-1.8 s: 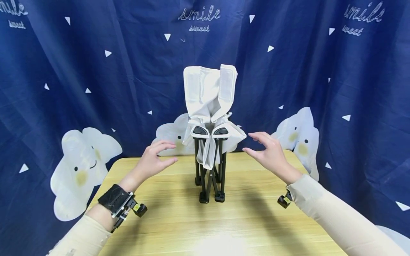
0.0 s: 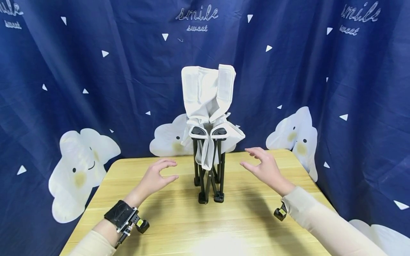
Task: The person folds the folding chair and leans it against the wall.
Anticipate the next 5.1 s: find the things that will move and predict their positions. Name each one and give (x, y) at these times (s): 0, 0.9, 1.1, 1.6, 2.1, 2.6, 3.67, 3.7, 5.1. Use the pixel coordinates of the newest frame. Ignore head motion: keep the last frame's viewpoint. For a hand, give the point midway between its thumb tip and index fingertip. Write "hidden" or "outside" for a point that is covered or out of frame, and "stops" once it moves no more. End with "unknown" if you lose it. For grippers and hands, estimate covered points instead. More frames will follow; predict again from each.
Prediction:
left hand: (175, 172) (177, 179) (178, 181) (180, 183) (182, 181) (185, 181) (193, 188) (193, 188) (200, 193)
right hand: (243, 157) (241, 165) (241, 167) (239, 169) (238, 168) (237, 170) (229, 179) (229, 179) (221, 188)

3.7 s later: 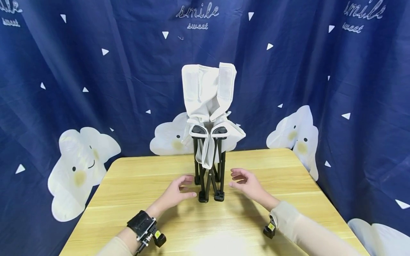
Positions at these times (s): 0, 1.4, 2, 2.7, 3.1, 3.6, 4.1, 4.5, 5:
left hand: (193, 187) (201, 192) (202, 193) (204, 191) (205, 191) (205, 191) (205, 190) (205, 187) (204, 186)
right hand: (229, 178) (221, 187) (220, 188) (220, 189) (220, 190) (219, 191) (218, 189) (218, 186) (217, 185)

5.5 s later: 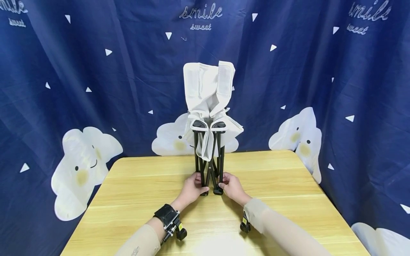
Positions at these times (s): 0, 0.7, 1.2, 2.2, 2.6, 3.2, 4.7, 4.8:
folded white chair with black legs: (209, 122) (210, 121) (210, 120) (209, 116) (209, 114) (210, 113) stops
left hand: (205, 185) (205, 184) (205, 182) (205, 175) (205, 174) (205, 172) (204, 165) (204, 165)
right hand: (218, 185) (218, 184) (217, 181) (217, 175) (217, 174) (217, 171) (219, 164) (219, 164)

